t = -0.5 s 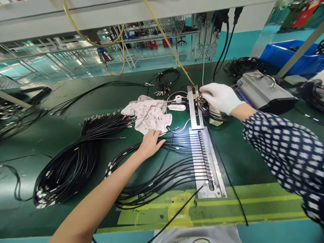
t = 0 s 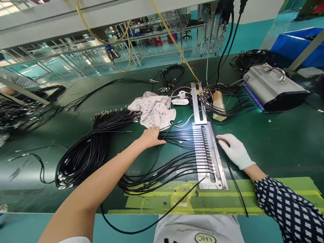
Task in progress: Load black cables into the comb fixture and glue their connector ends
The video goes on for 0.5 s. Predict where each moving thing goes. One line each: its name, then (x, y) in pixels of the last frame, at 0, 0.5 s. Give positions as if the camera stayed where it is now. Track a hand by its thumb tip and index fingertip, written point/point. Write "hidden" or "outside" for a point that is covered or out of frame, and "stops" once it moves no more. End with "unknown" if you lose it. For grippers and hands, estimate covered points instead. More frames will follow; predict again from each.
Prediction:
left hand: (165, 141)/(162, 131) (157, 138)/(154, 132)

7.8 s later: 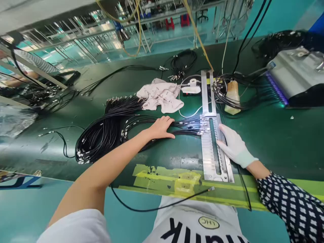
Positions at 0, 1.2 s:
bundle of black cables: (149, 126) (153, 137)
single black cable: (152, 209) (123, 200)
left hand: (175, 138)/(175, 121) (179, 201)/(179, 200)

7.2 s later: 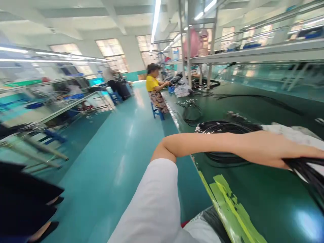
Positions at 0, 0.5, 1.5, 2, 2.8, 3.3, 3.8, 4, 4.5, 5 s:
bundle of black cables: (263, 154) (289, 216) (271, 184) (278, 184) (300, 199) (323, 211) (311, 208) (304, 206) (298, 203) (304, 205)
left hand: (289, 165)/(323, 168) outside outside outside/(320, 225) outside outside outside outside outside outside

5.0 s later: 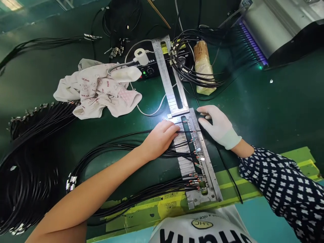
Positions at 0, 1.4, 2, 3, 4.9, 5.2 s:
bundle of black cables: (119, 172) (111, 184) (115, 177) (114, 178) (114, 188) (115, 176)
left hand: (176, 134)/(180, 131) (168, 155)/(169, 157) (171, 137)/(175, 136) (163, 136)/(174, 131) (167, 141)/(172, 136) (162, 139)/(172, 134)

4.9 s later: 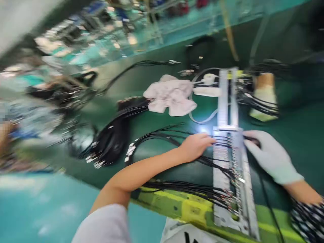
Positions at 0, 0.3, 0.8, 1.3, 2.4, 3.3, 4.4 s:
bundle of black cables: (165, 162) (173, 153) (176, 151) (177, 152) (175, 155) (177, 152) (174, 157)
left hand: (214, 146)/(217, 144) (209, 143)/(218, 142) (208, 142)/(218, 142) (210, 143)/(221, 143) (216, 149)/(218, 150) (210, 148)/(220, 147) (218, 157)/(219, 156)

